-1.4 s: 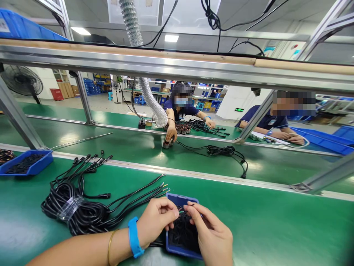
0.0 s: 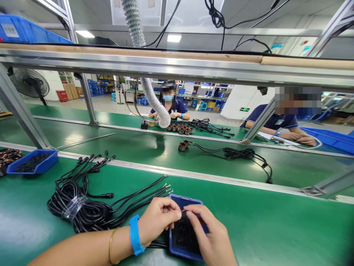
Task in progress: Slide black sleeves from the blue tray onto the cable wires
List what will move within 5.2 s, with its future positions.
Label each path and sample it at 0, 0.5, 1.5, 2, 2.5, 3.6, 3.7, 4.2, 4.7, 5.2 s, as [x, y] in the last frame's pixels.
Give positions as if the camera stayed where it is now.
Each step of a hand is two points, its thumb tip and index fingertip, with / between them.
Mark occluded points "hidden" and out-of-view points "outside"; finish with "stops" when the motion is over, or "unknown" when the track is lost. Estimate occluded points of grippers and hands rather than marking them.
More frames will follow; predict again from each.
bunch of black cables with stripped wire ends: [149, 195] [149, 195] [149, 195] [159, 193] [186, 218] [177, 198] stops
black cable with sleeved wire ends: [180, 213] [181, 214] [148, 243] stops
left hand: [182, 214]/[180, 216] [182, 216]/[180, 217] [161, 218]/[165, 200] [155, 202]/[153, 199] [191, 227]/[185, 210] [188, 206]/[179, 208] [187, 207]/[179, 208] [184, 208]/[178, 207] [188, 211]/[183, 210] [188, 215]/[186, 212]
right hand: [190, 212]/[184, 211] [191, 214]/[184, 213] [183, 263]/outside [183, 213]/[179, 210] [184, 211]/[177, 212] [196, 212]/[191, 209] [196, 213]/[191, 210] [197, 215]/[191, 212] [196, 212]/[190, 211] [195, 214]/[188, 211]

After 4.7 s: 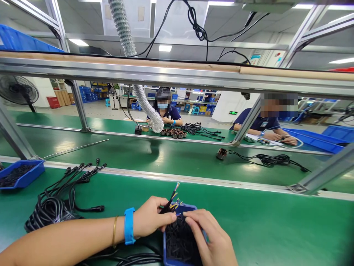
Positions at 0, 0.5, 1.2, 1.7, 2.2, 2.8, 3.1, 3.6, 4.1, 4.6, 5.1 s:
left hand: [181, 219]/[177, 219] [181, 223]/[180, 220] [183, 225]/[181, 222] [183, 222]/[181, 221] [181, 224]/[183, 222] [175, 232]/[175, 222] [179, 221]/[176, 218] [180, 218]/[176, 217] [182, 225]/[174, 218] [182, 219]/[176, 216] [183, 222]/[177, 217]
right hand: [189, 220]/[183, 219] [189, 222]/[182, 219] [189, 222]/[181, 222] [192, 219]/[188, 205] [189, 221]/[184, 214] [179, 225]/[177, 229] [180, 245]/[182, 256] [177, 236]/[168, 231] [176, 236]/[170, 233] [187, 216]/[183, 210] [185, 218]/[183, 211]

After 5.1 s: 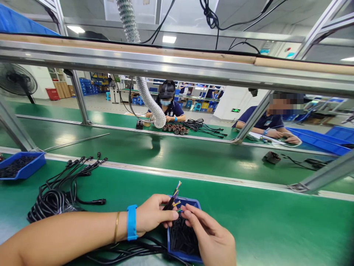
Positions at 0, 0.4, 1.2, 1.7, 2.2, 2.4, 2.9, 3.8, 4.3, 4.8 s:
right hand: [187, 213]/[184, 206] [186, 214]/[184, 208] [184, 216]/[182, 208] [193, 218]/[184, 204] [193, 222]/[183, 207] [193, 222]/[183, 207] [192, 228]/[181, 207] [191, 215]/[187, 200] stops

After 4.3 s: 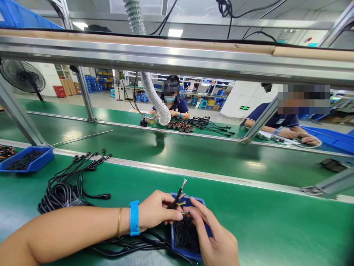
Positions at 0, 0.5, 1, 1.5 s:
right hand: [194, 215]/[190, 200] [195, 214]/[189, 200] [194, 211]/[190, 196] [186, 211]/[182, 209]

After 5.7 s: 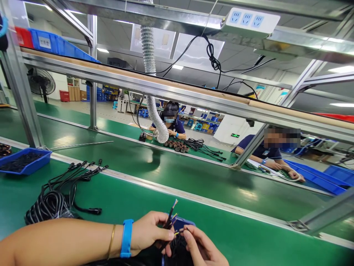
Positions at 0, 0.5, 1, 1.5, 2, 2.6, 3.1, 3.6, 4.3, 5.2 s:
left hand: [179, 239]/[173, 235] [179, 241]/[173, 239] [179, 242]/[174, 240] [180, 236]/[171, 236] [180, 241]/[172, 241] [177, 239]/[172, 239] [179, 240]/[171, 238] [179, 243]/[172, 241] [179, 245]/[172, 241] [177, 241]/[166, 228]

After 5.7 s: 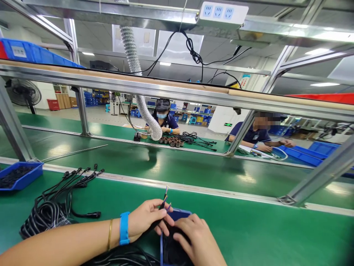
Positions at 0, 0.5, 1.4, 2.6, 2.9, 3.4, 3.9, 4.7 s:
bunch of black cables with stripped wire ends: [161, 208] [166, 212] [165, 216] [166, 216] [167, 217] [165, 214] [164, 213] [165, 217]
left hand: [172, 209]/[172, 211] [175, 220]/[170, 223] [178, 226]/[170, 230] [174, 227]/[171, 230] [174, 228]/[171, 231] [172, 224]/[170, 228] [174, 222]/[170, 225] [175, 228]/[170, 233]
right hand: [175, 237]/[171, 231] [177, 227]/[171, 227] [186, 223]/[181, 222] [186, 224]/[178, 221] [186, 224]/[178, 222] [183, 228]/[175, 228] [184, 219]/[180, 216] [179, 222]/[177, 221]

